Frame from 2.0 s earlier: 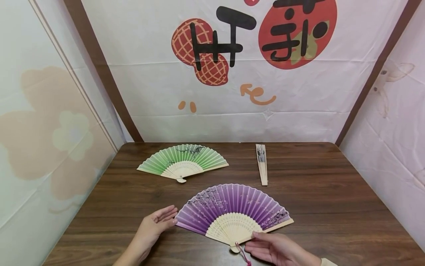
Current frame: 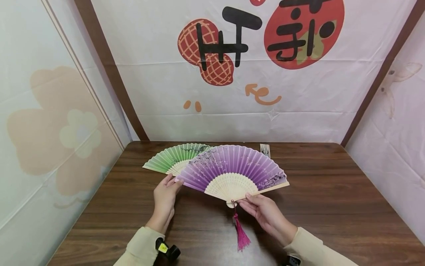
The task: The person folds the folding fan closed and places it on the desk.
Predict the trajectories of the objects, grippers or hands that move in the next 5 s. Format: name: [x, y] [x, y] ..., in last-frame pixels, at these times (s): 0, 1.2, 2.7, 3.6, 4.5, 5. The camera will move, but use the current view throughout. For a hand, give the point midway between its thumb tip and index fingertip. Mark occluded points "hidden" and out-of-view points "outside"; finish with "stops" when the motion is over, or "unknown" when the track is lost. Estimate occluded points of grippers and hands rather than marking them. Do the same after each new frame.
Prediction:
purple folding fan with pink tassel: [232, 171] [227, 158] stops
left hand: [170, 177] [190, 170] [191, 168] stops
right hand: [237, 195] [232, 181] [230, 177] [229, 177] stops

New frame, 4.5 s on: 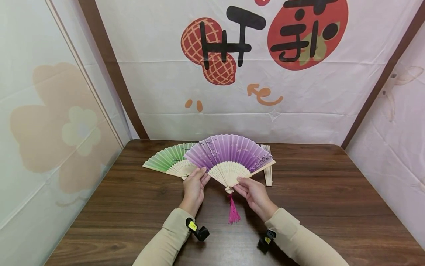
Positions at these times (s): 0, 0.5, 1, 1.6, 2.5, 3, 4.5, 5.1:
right hand: [229, 179] [228, 179] [227, 180] [227, 181] [227, 183] [225, 183] [222, 185] [222, 185]

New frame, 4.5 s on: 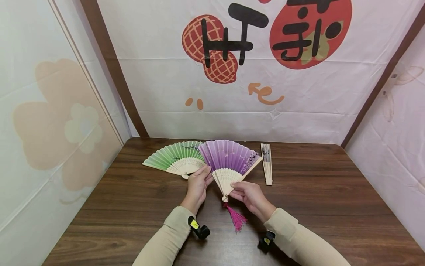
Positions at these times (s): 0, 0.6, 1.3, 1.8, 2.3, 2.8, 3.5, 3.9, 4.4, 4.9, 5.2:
left hand: [200, 166] [201, 166] [204, 167] [207, 164] [208, 164] [210, 165] [212, 165] [214, 166] [215, 167] stops

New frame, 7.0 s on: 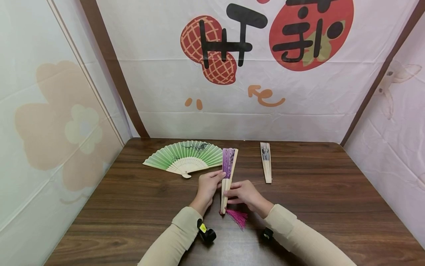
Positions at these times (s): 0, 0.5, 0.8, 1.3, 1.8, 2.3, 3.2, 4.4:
purple folding fan with pink tassel: [228, 174] [228, 175] [230, 171] [238, 160] stops
left hand: [217, 171] [218, 171] [219, 170] [224, 173] [228, 173] [230, 173] [229, 172] [180, 155]
right hand: [215, 191] [216, 190] [219, 185] [228, 173] [232, 169] [233, 170] [233, 169] [212, 161]

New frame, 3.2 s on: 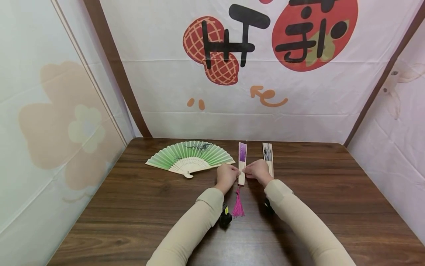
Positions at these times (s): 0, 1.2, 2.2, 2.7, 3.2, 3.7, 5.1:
purple folding fan with pink tassel: [242, 161] [238, 206] stops
green folding fan: [190, 157] [190, 157] [190, 157] [191, 158] [192, 158] [193, 154] [221, 151]
left hand: [231, 172] [182, 155] [142, 158] [140, 158] [139, 161] [138, 163] [178, 158]
right hand: [235, 169] [214, 162] [193, 170] [191, 168] [190, 170] [193, 169] [223, 172]

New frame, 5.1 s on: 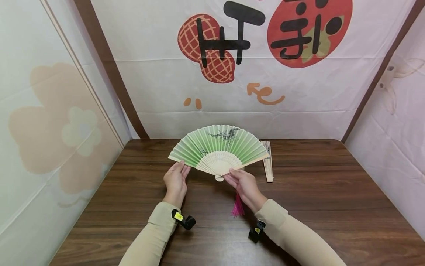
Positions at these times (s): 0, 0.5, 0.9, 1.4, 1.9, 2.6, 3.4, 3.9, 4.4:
green folding fan: [219, 150] [222, 153] [222, 154] [223, 155] [224, 157] [223, 158] [222, 162] [221, 164] [221, 167]
left hand: [175, 159] [179, 159] [181, 158] [183, 158] [184, 157] [188, 155] [190, 156] stops
right hand: [221, 171] [222, 173] [223, 175] [224, 176] [223, 177] [222, 178] [220, 182] [219, 184] [218, 186]

